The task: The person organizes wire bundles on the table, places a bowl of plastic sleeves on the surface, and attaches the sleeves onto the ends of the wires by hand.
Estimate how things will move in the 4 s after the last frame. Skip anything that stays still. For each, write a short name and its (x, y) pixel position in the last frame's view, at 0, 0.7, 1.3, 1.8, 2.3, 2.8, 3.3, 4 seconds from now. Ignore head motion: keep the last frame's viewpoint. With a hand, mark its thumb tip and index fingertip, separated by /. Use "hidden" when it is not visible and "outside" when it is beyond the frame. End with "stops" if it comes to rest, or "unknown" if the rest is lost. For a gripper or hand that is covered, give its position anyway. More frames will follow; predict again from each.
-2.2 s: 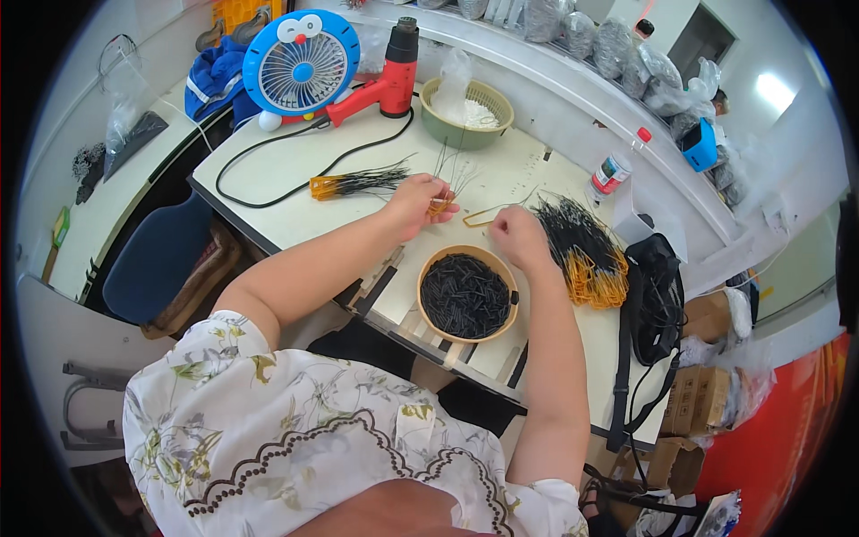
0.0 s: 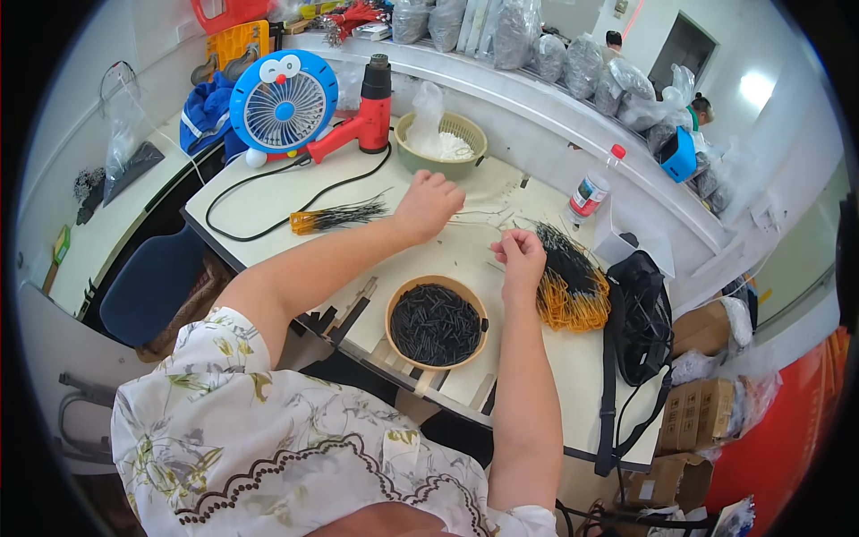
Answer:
small bunch of black and orange wires: (454, 211) (434, 171) (467, 186) (477, 169) (472, 139) (465, 118) (508, 202) (530, 217)
left hand: (459, 205)/(454, 199) (451, 156)/(447, 166) (470, 152)/(477, 159) (479, 145)/(480, 150) (463, 110)/(468, 119) (452, 92)/(463, 97) (513, 177)/(521, 187) (528, 178)/(533, 189)
right hand: (507, 232)/(506, 234) (539, 227)/(538, 229) (553, 217)/(555, 213) (502, 229)/(493, 231) (479, 238)/(470, 235) (506, 277)/(500, 283) (503, 224)/(495, 222) (538, 221)/(531, 223)

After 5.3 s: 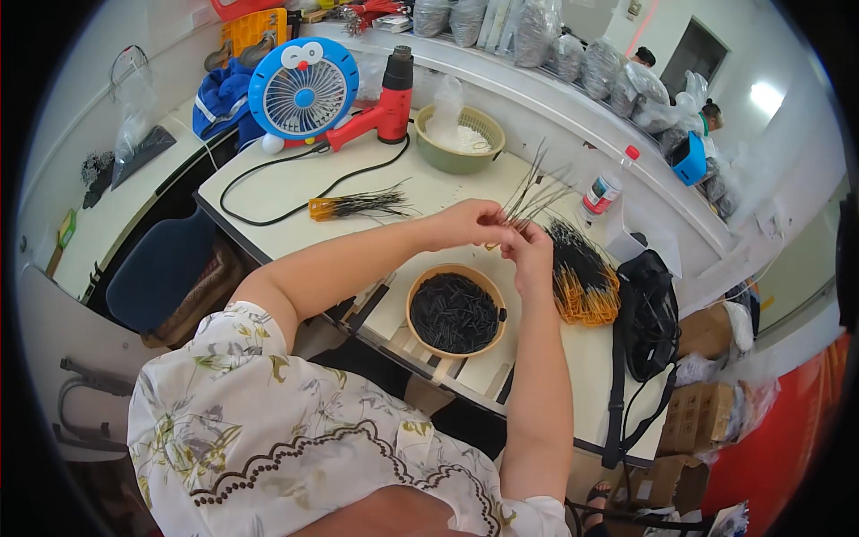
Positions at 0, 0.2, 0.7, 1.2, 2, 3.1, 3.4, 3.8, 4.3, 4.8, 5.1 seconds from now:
small bunch of black and orange wires: (514, 217) (493, 217) (487, 230) (486, 219) (430, 227) (433, 289) (430, 294) (430, 292) (429, 294) (434, 290) (448, 283)
tan bowl of black plastic sleeves: (455, 310) (455, 310) (455, 310) (455, 310) (457, 320) (486, 279) stops
left hand: (505, 228)/(504, 232) (492, 229)/(490, 227) (484, 234)/(480, 238) (490, 205)/(493, 211) (451, 184)/(462, 185) (470, 271)/(483, 256) (467, 277)/(480, 264) (468, 279)/(484, 266) (470, 281)/(478, 271) (474, 275)/(485, 264) (489, 270)/(495, 261)
right hand: (508, 227)/(505, 223) (499, 221)/(497, 216) (492, 233)/(491, 233) (496, 223)/(493, 235) (485, 294)/(478, 286) (513, 256)/(512, 253) (508, 253)/(507, 254) (506, 258)/(505, 260) (509, 257)/(508, 261) stops

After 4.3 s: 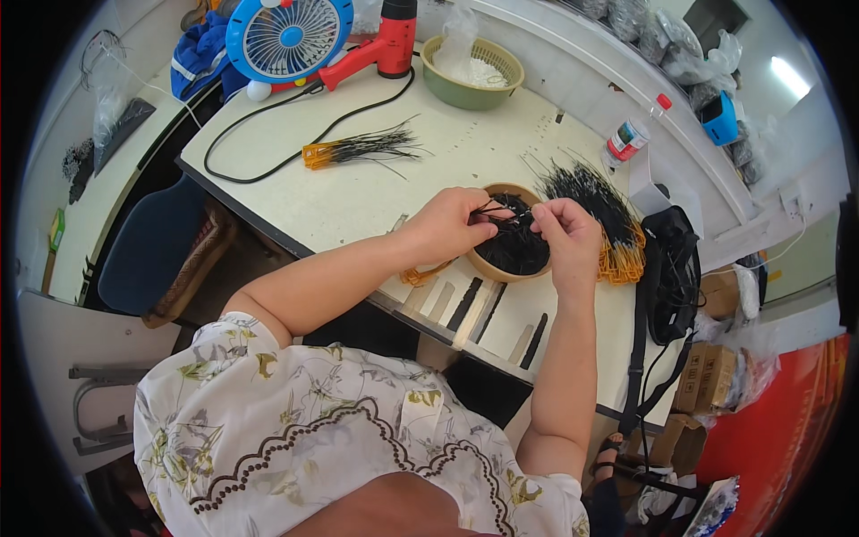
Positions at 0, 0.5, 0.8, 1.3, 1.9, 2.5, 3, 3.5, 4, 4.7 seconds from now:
small bunch of black and orange wires: (446, 247) (452, 243) (468, 235) (450, 227) (448, 231) (453, 228) (459, 229) stops
left hand: (492, 233)/(501, 221) (497, 227)/(509, 213) (516, 222)/(521, 210) (496, 212)/(492, 201) (495, 217)/(491, 208) (494, 223)/(493, 215) stops
right hand: (537, 207)/(536, 211) (539, 217)/(538, 218) (541, 214)/(541, 216) (524, 230)/(528, 223) (529, 236)/(526, 228) (543, 211)/(544, 203) (546, 212)/(548, 203) (546, 220)/(545, 210) (548, 218)/(549, 207) (545, 224)/(545, 222)

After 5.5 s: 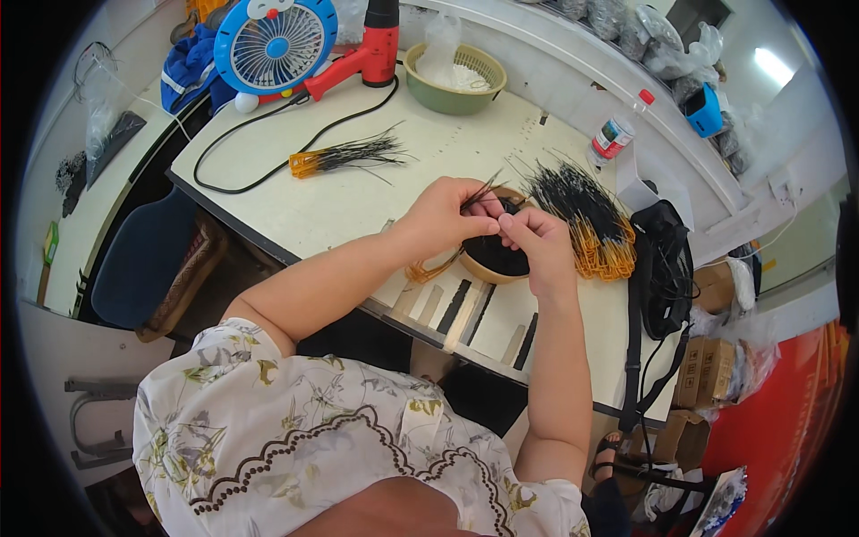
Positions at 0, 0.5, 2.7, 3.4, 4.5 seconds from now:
right hand: (505, 220)/(506, 231) (513, 236)/(513, 234) (535, 208)/(533, 207) (526, 220)/(526, 215) (510, 237)/(513, 230)

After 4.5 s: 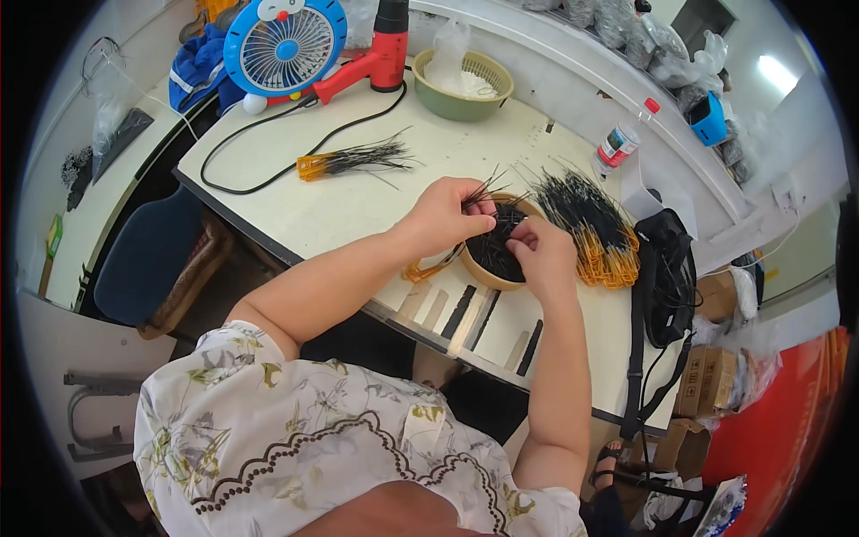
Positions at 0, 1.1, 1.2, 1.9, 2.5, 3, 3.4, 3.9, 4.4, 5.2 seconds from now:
right hand: (517, 245)/(520, 237) (550, 214)/(567, 195) (548, 215)/(565, 195) (522, 243)/(522, 241) (553, 211)/(553, 209) (560, 209)/(566, 202) (557, 211)/(565, 202) (556, 215)/(564, 206) (559, 217)/(566, 202) (565, 223)/(565, 204)

